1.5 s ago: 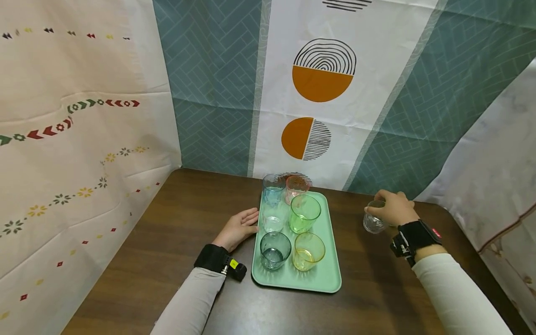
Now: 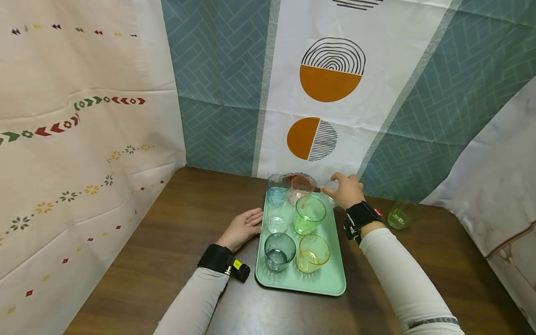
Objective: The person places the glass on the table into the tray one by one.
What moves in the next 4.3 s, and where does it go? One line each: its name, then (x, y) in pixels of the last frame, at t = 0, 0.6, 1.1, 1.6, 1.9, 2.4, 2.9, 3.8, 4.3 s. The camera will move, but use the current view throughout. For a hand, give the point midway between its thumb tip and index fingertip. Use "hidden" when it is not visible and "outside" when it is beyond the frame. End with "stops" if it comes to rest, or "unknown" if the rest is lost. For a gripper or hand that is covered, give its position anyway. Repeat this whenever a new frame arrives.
right hand: (326, 184) (320, 187) (319, 187) (318, 187) (318, 187) (323, 186) (346, 187) (386, 195) (398, 201)

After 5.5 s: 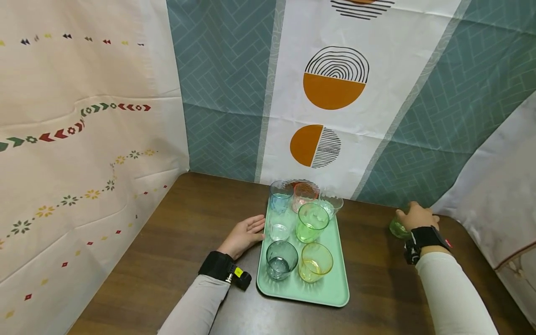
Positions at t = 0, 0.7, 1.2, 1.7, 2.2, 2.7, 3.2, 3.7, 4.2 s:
small green glass: (402, 225) (387, 228) (376, 231) (357, 232) (342, 232) (338, 231) (333, 233) (330, 233) (329, 234)
right hand: (402, 209) (380, 211) (369, 214) (351, 217) (336, 218) (330, 218) (326, 220) (321, 224) (321, 225)

